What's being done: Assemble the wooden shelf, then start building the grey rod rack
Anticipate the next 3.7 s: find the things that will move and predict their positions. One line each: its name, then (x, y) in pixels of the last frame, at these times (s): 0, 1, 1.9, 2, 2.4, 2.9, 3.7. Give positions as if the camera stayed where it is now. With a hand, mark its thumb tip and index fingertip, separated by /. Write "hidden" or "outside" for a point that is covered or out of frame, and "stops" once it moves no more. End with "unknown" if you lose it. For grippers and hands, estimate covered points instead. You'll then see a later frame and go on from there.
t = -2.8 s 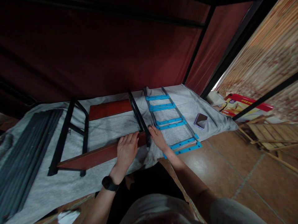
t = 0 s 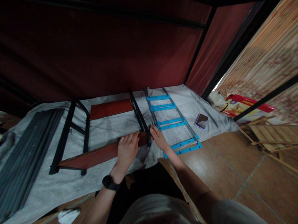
left hand: (138, 139)/(139, 133) (138, 140)/(139, 133) (138, 139)/(139, 133) (138, 139)/(139, 133) (137, 141)/(139, 133) (130, 144)/(131, 135) (125, 145)/(130, 136)

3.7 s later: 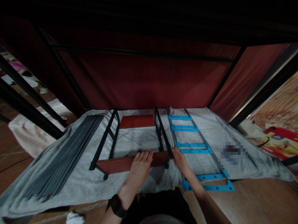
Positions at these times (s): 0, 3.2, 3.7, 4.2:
black metal side frame: (109, 136) hidden (112, 141) (112, 143)

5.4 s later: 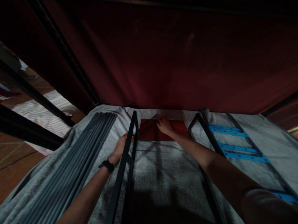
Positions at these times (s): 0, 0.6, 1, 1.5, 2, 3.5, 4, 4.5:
right hand: (158, 123)/(158, 120) (157, 128)/(157, 122) (158, 139)/(156, 132) (158, 153)/(154, 145) (158, 153)/(157, 143) (159, 153)/(157, 145) stops

